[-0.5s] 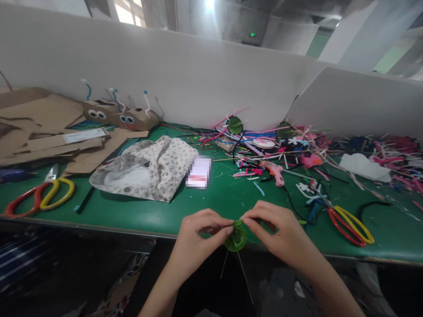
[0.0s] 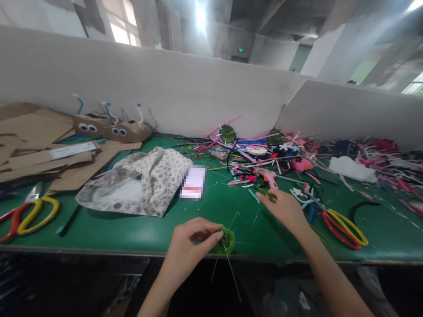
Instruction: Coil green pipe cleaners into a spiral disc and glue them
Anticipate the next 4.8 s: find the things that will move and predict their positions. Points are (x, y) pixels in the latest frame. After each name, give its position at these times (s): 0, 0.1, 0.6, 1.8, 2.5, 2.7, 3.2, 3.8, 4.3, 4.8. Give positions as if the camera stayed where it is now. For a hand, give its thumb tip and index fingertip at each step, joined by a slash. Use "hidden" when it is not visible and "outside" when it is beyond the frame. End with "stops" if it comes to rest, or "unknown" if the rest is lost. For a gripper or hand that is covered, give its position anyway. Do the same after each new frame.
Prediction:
green pipe cleaner spiral disc with wire spokes: (225, 241) (224, 236) (221, 220) (232, 169) (234, 169) (234, 169) (236, 169) stops
long green pipe cleaner: (291, 211) (304, 209) (308, 205) (284, 189) (285, 189) stops
pink hot glue gun: (268, 177) (268, 177) (265, 169) (256, 163) (257, 163) (257, 163) (258, 162) stops
left hand: (221, 234)/(223, 230) (221, 229)/(222, 225) (221, 214)/(220, 215) (230, 165)/(230, 162) (233, 165)/(231, 162) (234, 165)/(232, 162) (235, 166)/(235, 165) (237, 165)/(236, 165) (237, 165)/(236, 166) (239, 167)/(238, 167)
right hand: (259, 194)/(265, 199) (264, 183)/(271, 188) (265, 174)/(270, 172) (257, 172)/(262, 175) (258, 173)/(263, 175) (258, 173)/(264, 175) (260, 172)/(265, 174) stops

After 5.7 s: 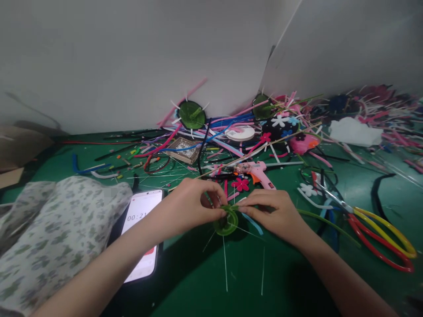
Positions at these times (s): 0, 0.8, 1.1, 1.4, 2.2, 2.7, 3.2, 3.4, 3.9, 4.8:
green pipe cleaner spiral disc with wire spokes: (226, 221) (226, 218) (226, 217) (226, 217) (227, 215) (227, 215) (230, 211) (230, 211) (232, 210) (239, 208)
long green pipe cleaner: (305, 213) (303, 212) (304, 212) (304, 213) (303, 216) (305, 218) (306, 218) (307, 218) (308, 217) (318, 215)
left hand: (224, 213)/(225, 209) (226, 209)/(226, 206) (226, 207)/(226, 206) (225, 208)/(226, 206) (226, 207)/(225, 207) (225, 206)/(227, 207) (229, 204)/(231, 204) (229, 204)/(232, 203) (230, 202)/(235, 205) (230, 206)/(236, 212)
right hand: (240, 207)/(236, 209) (242, 206)/(239, 207) (242, 206)/(239, 207) (241, 206)/(238, 207) (239, 206)/(237, 210) (237, 208)/(235, 211) (241, 205)/(238, 208) (241, 205)/(238, 208) (243, 205)/(240, 207) (252, 208)/(243, 207)

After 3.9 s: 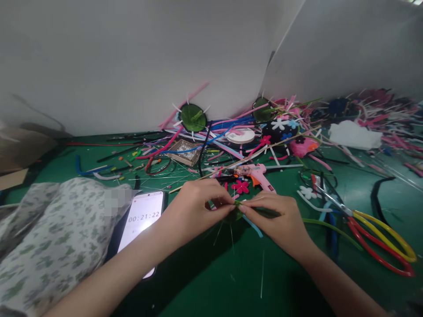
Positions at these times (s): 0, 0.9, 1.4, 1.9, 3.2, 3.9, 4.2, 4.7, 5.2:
green pipe cleaner spiral disc with wire spokes: (232, 212) (239, 210) (239, 207) (239, 205) (236, 204) (226, 209) (223, 210) (219, 205) (224, 202)
long green pipe cleaner: (306, 220) (315, 218) (315, 219) (315, 220) (306, 221) (300, 220) (298, 219) (296, 214) (288, 208)
left hand: (230, 205)/(235, 207) (230, 208)/(236, 215) (232, 204)/(238, 207) (231, 202)/(238, 205) (233, 198)/(241, 198) (226, 213)/(229, 206) (222, 206)/(225, 207) (216, 201)/(217, 206) (221, 196)/(220, 202)
right hand: (243, 207)/(240, 210) (251, 211)/(242, 209) (250, 207)/(245, 208) (248, 204)/(245, 204) (245, 201)/(242, 198) (237, 208)/(231, 202) (237, 209)/(234, 194) (254, 196)/(254, 185) (258, 201)/(254, 196)

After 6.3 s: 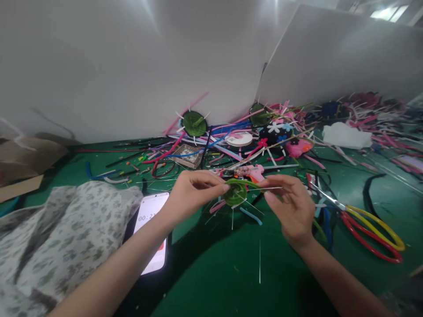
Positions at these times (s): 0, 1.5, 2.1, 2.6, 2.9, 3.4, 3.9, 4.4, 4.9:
green pipe cleaner spiral disc with wire spokes: (235, 194) (219, 177) (221, 178) (226, 178) (224, 177) (239, 187) (238, 197) (243, 206) (241, 207)
long green pipe cleaner: (284, 195) (245, 194) (237, 197) (219, 229) (238, 225) (227, 217) (213, 243) (230, 269) (296, 248)
left hand: (229, 188)/(228, 191) (209, 174)/(214, 177) (213, 176)/(217, 180) (218, 176)/(220, 182) (216, 176)/(217, 182) (229, 183)/(229, 189) (231, 191)/(234, 194) (238, 202)/(240, 205) (237, 204)/(240, 210)
right hand: (266, 192)/(270, 178) (242, 197)/(243, 196) (236, 201)/(237, 203) (232, 205)/(233, 208) (237, 205)/(240, 211) (228, 207)/(228, 218) (219, 222)/(213, 232) (227, 236)/(227, 251) (240, 212)/(241, 226)

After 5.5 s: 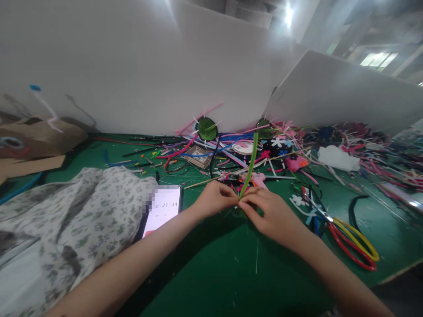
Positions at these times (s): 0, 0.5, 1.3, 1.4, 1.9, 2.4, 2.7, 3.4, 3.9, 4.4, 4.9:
green pipe cleaner spiral disc with wire spokes: (239, 209) (243, 233) (237, 230) (241, 230) (238, 221) (244, 199) (238, 198) (226, 219) (237, 244) (230, 241) (225, 232)
long green pipe cleaner: (252, 163) (228, 252) (235, 209) (258, 194) (258, 185) (285, 183) (284, 187) (272, 199) (291, 225) (281, 275) (254, 298)
left hand: (239, 200)/(240, 207) (240, 221)/(240, 223) (234, 218)/(234, 221) (237, 219)/(235, 221) (242, 207)/(238, 217) (247, 191)/(246, 191) (244, 197)/(244, 190) (229, 211)/(231, 206) (237, 233)/(238, 221) (231, 230)/(232, 220) (224, 224)/(226, 215)
right hand: (243, 205)/(241, 210) (239, 218)/(230, 194) (230, 236)/(227, 236) (237, 222)/(234, 221) (243, 199)/(243, 197) (256, 185)/(257, 185) (256, 185)/(256, 186) (252, 203)/(252, 199) (263, 225)/(264, 222) (270, 269)/(263, 266) (245, 286)/(234, 275)

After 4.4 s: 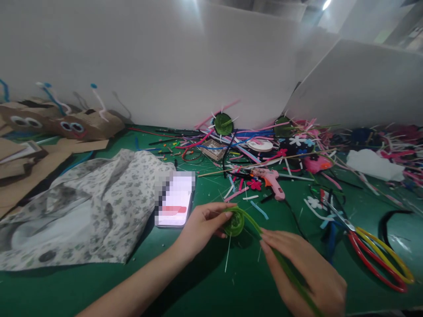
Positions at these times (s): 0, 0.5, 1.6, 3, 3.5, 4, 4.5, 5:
green pipe cleaner spiral disc with wire spokes: (233, 223) (230, 215) (228, 218) (232, 234) (241, 256) (248, 249) (247, 255) (241, 238)
long green pipe cleaner: (278, 254) (249, 270) (241, 264) (225, 263) (271, 247) (265, 242) (271, 239) (271, 242)
left hand: (235, 213)/(237, 206) (229, 208)/(232, 201) (232, 206)/(232, 209) (238, 223)/(242, 225) (251, 245)/(263, 235) (251, 242)/(260, 235) (251, 244)/(262, 243) (244, 225)/(251, 225)
right hand: (268, 250)/(260, 243) (242, 261)/(232, 247) (233, 257)/(228, 247) (228, 280)/(224, 281) (253, 236)/(251, 239) (262, 237)/(258, 235) (274, 241)/(270, 243) (274, 249)/(268, 248)

